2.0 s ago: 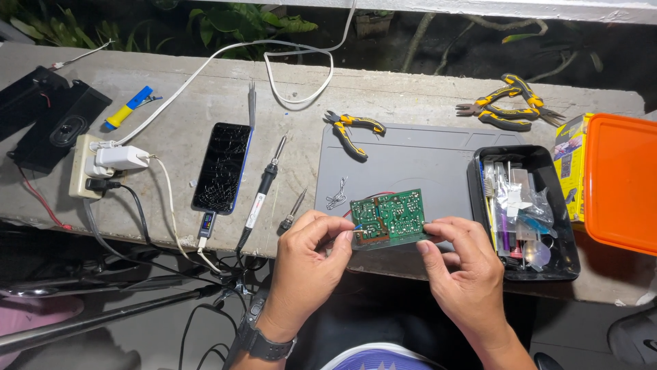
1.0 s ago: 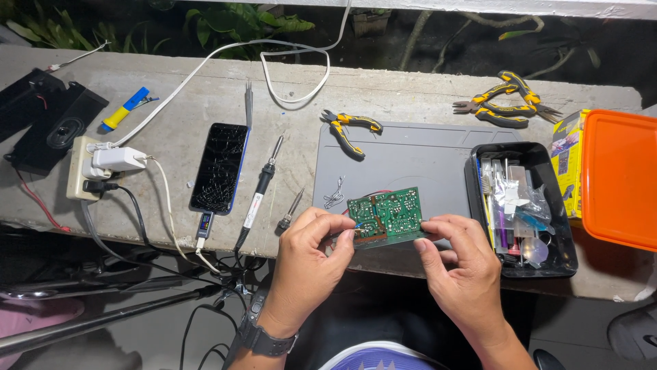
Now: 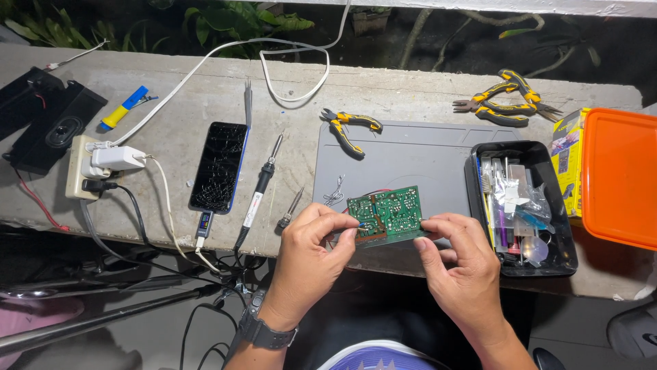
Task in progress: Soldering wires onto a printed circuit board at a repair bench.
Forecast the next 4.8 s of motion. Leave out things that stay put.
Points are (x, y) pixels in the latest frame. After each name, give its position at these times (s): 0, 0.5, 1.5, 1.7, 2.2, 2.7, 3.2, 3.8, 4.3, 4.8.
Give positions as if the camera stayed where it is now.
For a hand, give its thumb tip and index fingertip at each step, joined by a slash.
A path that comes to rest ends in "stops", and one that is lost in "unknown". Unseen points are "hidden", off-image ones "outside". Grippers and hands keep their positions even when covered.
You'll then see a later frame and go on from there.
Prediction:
green circuit board: (386, 216) (387, 216) (383, 202) (386, 209) (385, 205) (386, 210) (389, 215) (384, 205) stops
bundle of solder wire: (334, 192) (334, 192) (334, 192) (334, 192) (334, 192) (336, 188) (339, 185) (319, 205) (345, 230) (348, 231)
left hand: (350, 230)/(359, 226) (349, 230)/(360, 224) (340, 230)/(341, 222) (342, 232)/(343, 227) (318, 212)/(318, 199) (324, 201)/(329, 187) (337, 207)/(340, 192) (317, 214)/(326, 193) (350, 228)/(355, 221) (352, 229)/(354, 223)
right hand: (420, 240)/(423, 225) (421, 240)/(423, 225) (417, 233)/(421, 210) (414, 238)/(421, 221) (413, 235)/(418, 219) (418, 236)/(418, 220) (420, 241)/(423, 224) (416, 229)/(418, 214) (417, 225)/(418, 214) (493, 123)/(488, 124)

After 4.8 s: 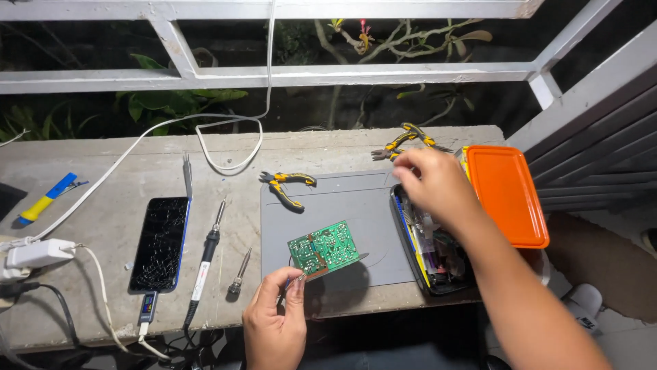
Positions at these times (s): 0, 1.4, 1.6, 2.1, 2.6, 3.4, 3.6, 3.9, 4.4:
green circuit board: (323, 250) (320, 240) (321, 238) (323, 244) (325, 249) (305, 242) (322, 244) stops
bundle of solder wire: (295, 286) (293, 267) (293, 263) (295, 270) (296, 275) (239, 291) (208, 320) (198, 324) (191, 330)
yellow and black combination pliers: (394, 153) (320, 209) stops
yellow and black side cutters: (284, 186) (284, 186) (284, 186) (285, 186) (311, 221) (305, 220) stops
left hand: (298, 282)/(300, 276) (293, 268)/(297, 260) (292, 266)/(297, 258) (294, 272)/(298, 265) (294, 276)/(298, 271) (254, 293)/(249, 286) (229, 309)/(222, 316) (215, 326)/(209, 327) (211, 333)/(199, 337)
right hand: (399, 171)/(397, 171) (331, 198)/(324, 198) (322, 186)/(318, 185) (311, 176)/(304, 173) (337, 215)/(325, 210) (286, 237)/(271, 231) (235, 266)/(220, 264) (217, 263)/(182, 275) (204, 274)/(199, 276)

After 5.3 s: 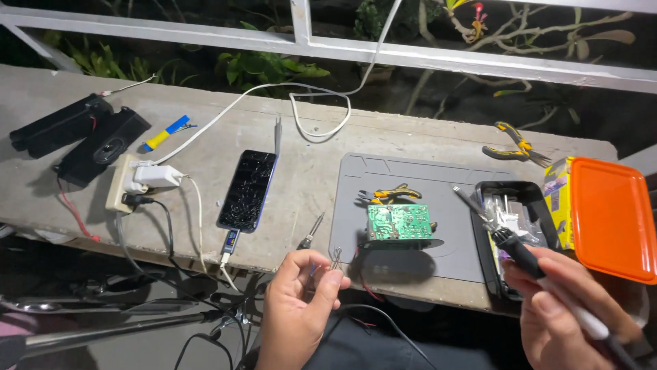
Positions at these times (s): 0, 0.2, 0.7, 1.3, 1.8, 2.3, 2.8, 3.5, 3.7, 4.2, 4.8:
bundle of solder wire: (333, 262) (352, 257) (373, 255) (372, 273) (366, 280) (363, 282) (363, 281) (358, 282) (357, 282) (356, 282) (349, 271)
black and white soldering iron: (526, 259) (522, 258) (455, 227) (500, 184) (452, 129) (452, 130) (454, 131) (464, 124) (453, 127) (448, 135) (493, 138)
left hand: (336, 274)/(330, 267) (358, 266)/(355, 260) (384, 256)/(383, 257) (373, 274)/(379, 275) (368, 283)/(373, 285) (365, 285)/(368, 285) (365, 285)/(368, 285) (360, 285)/(363, 286) (360, 285)/(362, 287) (360, 285)/(361, 285) (355, 271)/(356, 273)
right hand: (537, 292)/(537, 260) (539, 277)/(534, 249) (433, 268)/(439, 250) (493, 179)/(488, 166) (442, 130)/(443, 120) (446, 133)/(445, 123) (452, 136)/(445, 122) (459, 116)/(457, 127) (449, 130)/(445, 117) (455, 144)/(435, 142) (479, 134)/(480, 122)

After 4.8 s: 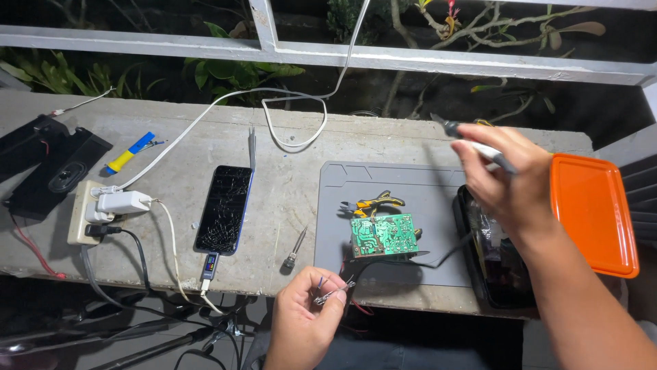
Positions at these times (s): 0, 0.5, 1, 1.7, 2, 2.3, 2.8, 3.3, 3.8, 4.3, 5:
bundle of solder wire: (334, 293) (364, 300) (384, 314) (326, 244) (332, 234) (332, 234) (332, 236) (331, 241) (329, 245) (321, 243) (327, 242)
black and white soldering iron: (472, 144) (432, 261) (430, 274) (503, 213) (495, 224) (488, 215) (475, 227) (452, 218) (447, 218) (447, 219) (439, 223)
left hand: (340, 292)/(341, 294) (372, 300)/(369, 305) (381, 309)/(379, 305) (332, 244)/(333, 247) (339, 238)/(336, 234) (343, 234)/(336, 234) (341, 239)/(334, 235) (339, 243)/(331, 238) (338, 245)/(330, 243) (333, 243)/(323, 242) (338, 242)/(330, 240)
right hand: (457, 143)/(458, 132) (404, 299)/(404, 272) (403, 315)/(410, 304) (551, 270)/(514, 212) (520, 247)/(509, 223) (505, 225)/(495, 207) (492, 225)/(478, 221) (463, 210)/(451, 212) (458, 210)/(448, 213) (458, 211)/(449, 213) (449, 213)/(441, 218)

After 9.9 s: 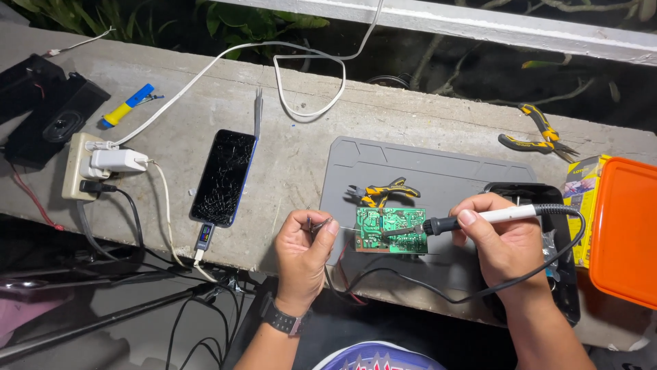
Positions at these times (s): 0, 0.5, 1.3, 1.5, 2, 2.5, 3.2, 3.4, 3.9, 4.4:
black and white soldering iron: (455, 223) (452, 224) (454, 223) (453, 223) (460, 222) (464, 225) (472, 227) (470, 227) (467, 225) (465, 224)
right hand: (463, 213)/(455, 218) (461, 213)/(455, 218) (464, 214)/(459, 216) (464, 213)/(457, 215) (471, 214)/(464, 215) (477, 219)/(469, 216) (482, 220)/(474, 217) (481, 220)/(473, 217) stops

